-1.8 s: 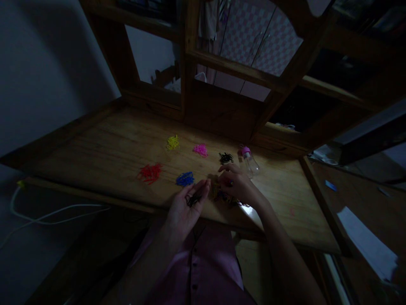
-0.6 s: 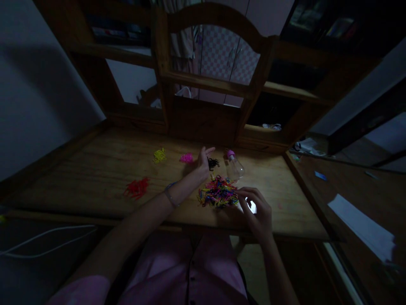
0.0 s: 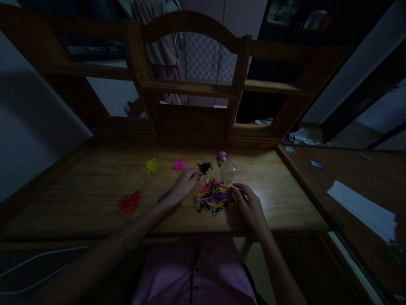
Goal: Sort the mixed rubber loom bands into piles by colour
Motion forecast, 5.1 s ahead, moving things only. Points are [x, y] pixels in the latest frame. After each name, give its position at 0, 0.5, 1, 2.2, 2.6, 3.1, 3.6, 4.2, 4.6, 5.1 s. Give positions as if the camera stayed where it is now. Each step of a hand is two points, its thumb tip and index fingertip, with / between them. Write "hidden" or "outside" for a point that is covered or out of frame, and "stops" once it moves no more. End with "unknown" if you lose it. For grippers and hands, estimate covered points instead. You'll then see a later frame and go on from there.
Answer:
bunch of yellow loom bands: hidden hidden hidden hidden [235, 208] [240, 204] [235, 208] [216, 216] stops
left hand: [200, 173]/[204, 175] [214, 184]/[220, 184] [201, 207]/[201, 196] [189, 206]/[195, 206] [191, 204]/[195, 205] [193, 202]/[198, 199] [212, 210]/[216, 207] [217, 208]/[229, 203] [215, 214]/[229, 206] [213, 205]/[225, 196]
right hand: [237, 190]/[232, 186] [238, 186]/[231, 184] [247, 197]/[244, 191] [237, 209]/[238, 211] [242, 209]/[242, 210] [244, 208]/[240, 204] [239, 208]/[240, 207] [231, 219]/[225, 212] [224, 224]/[222, 220] [222, 225]/[223, 227]

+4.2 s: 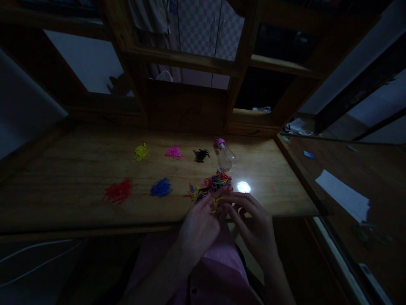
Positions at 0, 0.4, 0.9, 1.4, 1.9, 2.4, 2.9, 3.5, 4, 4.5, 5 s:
bunch of yellow loom bands: [215, 206] [216, 205] [215, 205] [208, 212] [151, 189] [104, 170] hidden hidden hidden hidden hidden
pink loom band: hidden hidden [218, 214] [221, 199] [176, 150] hidden hidden hidden hidden hidden hidden
yellow loom band: hidden hidden hidden hidden hidden hidden hidden hidden hidden [188, 172] [137, 150]
left hand: [216, 198]/[230, 193] [215, 204]/[229, 197] [211, 194]/[224, 186] [205, 203]/[215, 188] [139, 200]/[129, 203] [86, 163]/[107, 152] [146, 151]/[152, 146] [195, 190]/[200, 186] [196, 186]/[198, 189] [183, 173]/[182, 173] [144, 155]/[145, 151]
right hand: [231, 209]/[225, 202] [224, 214]/[221, 210] [222, 215]/[223, 218] [225, 206]/[226, 208] [180, 156]/[179, 158] [206, 168]/[204, 170] [242, 184]/[240, 183] [247, 185]/[245, 184] stops

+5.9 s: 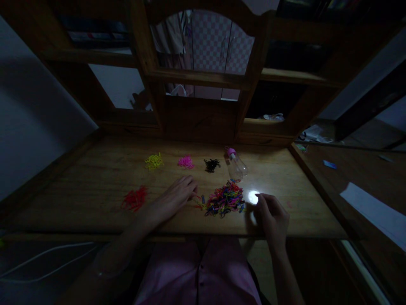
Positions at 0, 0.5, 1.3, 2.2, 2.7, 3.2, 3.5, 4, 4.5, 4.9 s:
left hand: [192, 192]/[194, 195] [153, 197]/[152, 194] unknown
right hand: [260, 199]/[259, 197] [258, 198]/[257, 197] [257, 198]/[256, 198] [258, 199]/[256, 198] [258, 198]/[256, 198] [257, 198]/[255, 198] [257, 199]/[256, 199] [256, 199]/[256, 198] [256, 199]/[255, 199] [250, 208]/[245, 205]

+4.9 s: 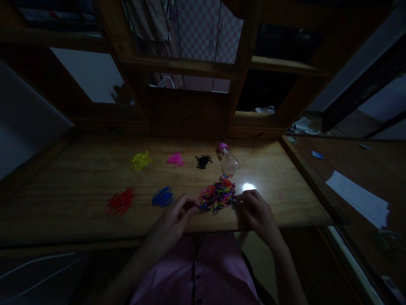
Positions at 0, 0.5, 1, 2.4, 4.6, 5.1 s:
bunch of blue loom bands: [200, 206] [190, 225] [203, 220] hidden hidden hidden
bunch of yellow loom bands: hidden hidden hidden hidden [211, 222] [131, 177]
left hand: [198, 207]/[200, 207] [191, 227]/[192, 224] [210, 235]/[225, 227] [203, 204]/[203, 204] [210, 209]/[223, 210] [128, 174]/[141, 167]
right hand: [242, 202]/[237, 200] [243, 205]/[240, 203] [214, 226]/[208, 222] [245, 208]/[239, 200] [221, 223]/[214, 210] [245, 209]/[242, 200]

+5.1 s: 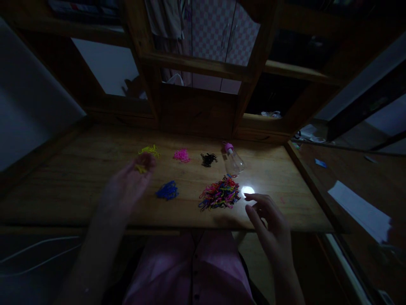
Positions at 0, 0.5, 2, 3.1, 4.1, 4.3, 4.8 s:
bunch of pink loom bands: hidden hidden hidden hidden [182, 211] [190, 209] [190, 204]
left hand: [138, 166]/[151, 159] [160, 156]/[170, 152] [203, 192]/[208, 193] [185, 195]/[180, 207] [184, 197]/[191, 186] [193, 194]/[203, 182] [192, 188]/[199, 180]
right hand: [250, 208]/[247, 199] [252, 203]/[247, 195] [236, 193]/[236, 191] [218, 187]/[214, 183] [211, 186]/[211, 185] [204, 199]/[202, 197] [235, 190]/[231, 191]

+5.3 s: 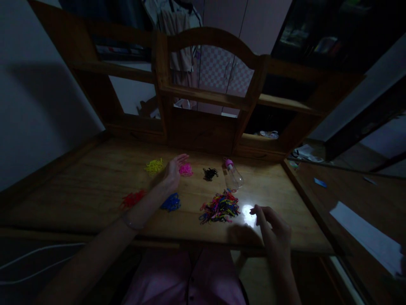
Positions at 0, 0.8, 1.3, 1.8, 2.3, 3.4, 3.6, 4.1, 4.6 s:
bunch of red loom bands: hidden hidden [230, 195] [237, 191] [222, 206] [198, 187] [158, 191] hidden hidden
yellow loom band: hidden hidden hidden hidden hidden [157, 216] [147, 228] [135, 232] [164, 214]
left hand: [181, 158]/[186, 155] [209, 206]/[215, 208] [207, 204]/[212, 207] [205, 203]/[211, 206] [217, 202]/[219, 197] [155, 215]/[153, 210] [145, 225]/[145, 219] [130, 233]/[132, 225] [160, 214]/[161, 210]
right hand: [258, 209]/[254, 215] [232, 198]/[233, 196] [231, 197]/[232, 197] [238, 190]/[238, 191] [223, 206]/[222, 208] [200, 189]/[200, 185] [160, 192]/[163, 190] [147, 185]/[147, 187] [230, 188]/[227, 188]

